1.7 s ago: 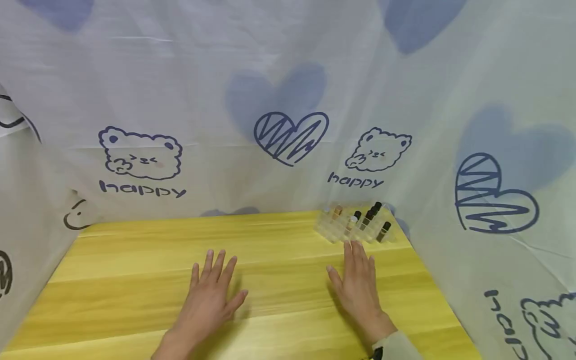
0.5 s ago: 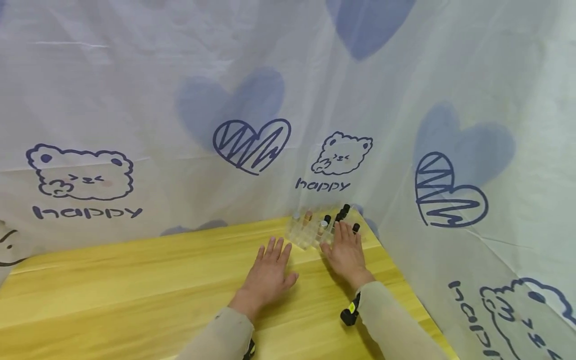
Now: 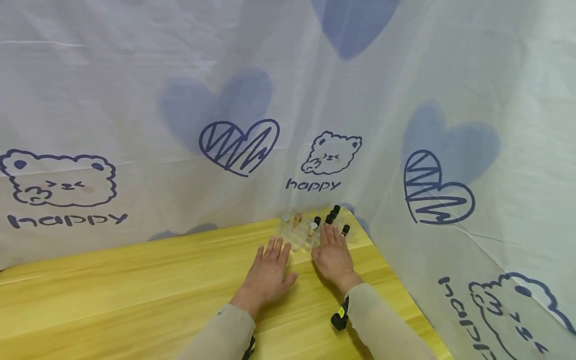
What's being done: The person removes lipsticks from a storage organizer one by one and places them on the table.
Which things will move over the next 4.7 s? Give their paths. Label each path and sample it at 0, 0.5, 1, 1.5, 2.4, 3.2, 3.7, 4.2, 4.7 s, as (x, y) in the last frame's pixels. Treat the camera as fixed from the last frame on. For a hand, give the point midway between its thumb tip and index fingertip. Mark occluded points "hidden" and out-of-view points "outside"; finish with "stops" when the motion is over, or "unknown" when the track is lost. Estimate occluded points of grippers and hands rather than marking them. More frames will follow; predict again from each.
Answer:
clear plastic lipstick organizer: (309, 231) (305, 236) (298, 243) (285, 253) (255, 270) (219, 286) (206, 296) (201, 298) (201, 298)
black lipstick with gold band: (345, 232) (340, 237) (331, 243) (320, 254) (291, 274) (257, 287) (246, 295) (242, 297) (242, 298)
black lipstick: (335, 211) (331, 216) (321, 221) (311, 229) (284, 243) (249, 254) (239, 261) (234, 263) (233, 264)
black lipstick: (331, 216) (328, 221) (317, 226) (307, 236) (279, 250) (244, 261) (233, 269) (228, 271) (227, 272)
right hand: (315, 233) (310, 239) (301, 248) (289, 260) (302, 258) (268, 270) (258, 277) (253, 279) (252, 278)

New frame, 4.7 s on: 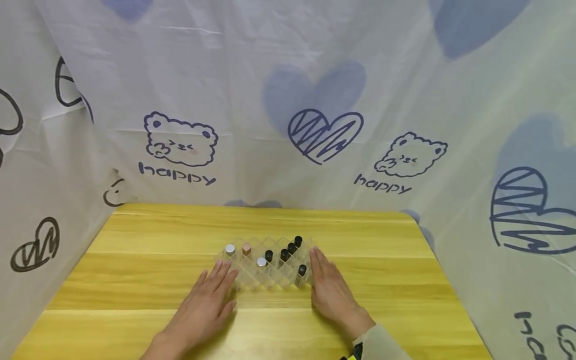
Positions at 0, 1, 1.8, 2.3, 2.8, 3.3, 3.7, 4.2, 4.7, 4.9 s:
black lipstick with gold band: (301, 274) (301, 274) (301, 274) (301, 274) (301, 274) (302, 272) (302, 273) (302, 269) (310, 253) (322, 242)
left hand: (237, 279) (223, 251) (225, 246) (225, 246) unknown
right hand: (311, 260) (316, 261) (317, 257) (314, 256) (302, 262) (304, 264) (304, 265) (303, 263) (311, 247) (322, 237)

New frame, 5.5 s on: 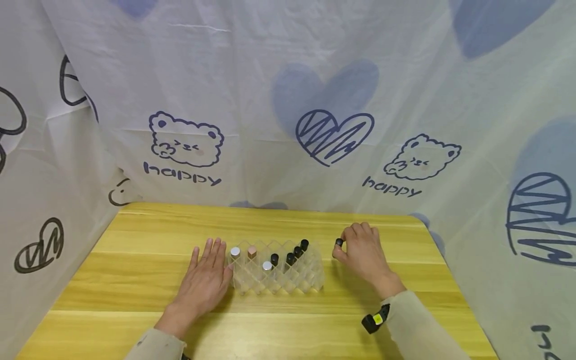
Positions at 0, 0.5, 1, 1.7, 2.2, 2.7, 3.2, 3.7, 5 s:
right hand: (337, 240) (333, 240) (330, 241) (330, 240) (330, 240) (331, 235) (323, 234) (314, 235) (303, 239)

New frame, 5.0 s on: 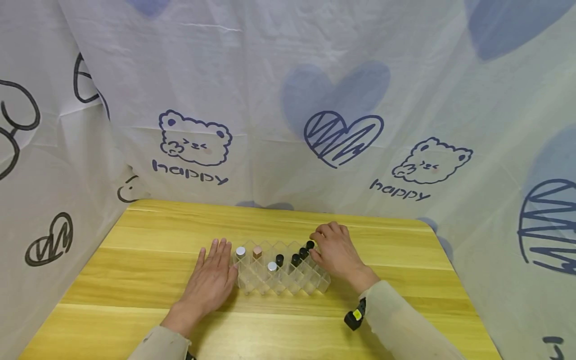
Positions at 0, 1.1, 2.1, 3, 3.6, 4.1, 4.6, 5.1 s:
black lipstick: (310, 246) (310, 243) (312, 239) (336, 237) (356, 233) (358, 240) (350, 249) (345, 250)
right hand: (308, 240) (309, 238) (312, 233) (335, 230) (355, 227) (357, 234) (348, 241) (344, 244)

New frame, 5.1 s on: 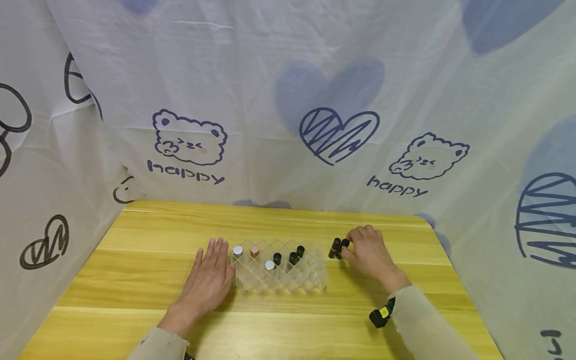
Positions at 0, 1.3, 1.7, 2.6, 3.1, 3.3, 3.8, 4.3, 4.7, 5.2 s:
right hand: (342, 241) (341, 239) (340, 235) (305, 242) stops

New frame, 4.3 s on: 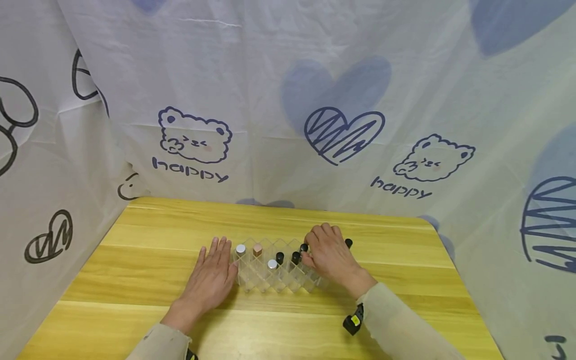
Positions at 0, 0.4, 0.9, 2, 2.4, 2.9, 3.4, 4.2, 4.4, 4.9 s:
black lipstick: (304, 249) (305, 248) (304, 247) (328, 240) (351, 232) (371, 232) (363, 241) (356, 250) stops
right hand: (304, 244) (304, 243) (304, 242) (329, 232) (351, 226) (371, 225) (362, 234) (356, 241) stops

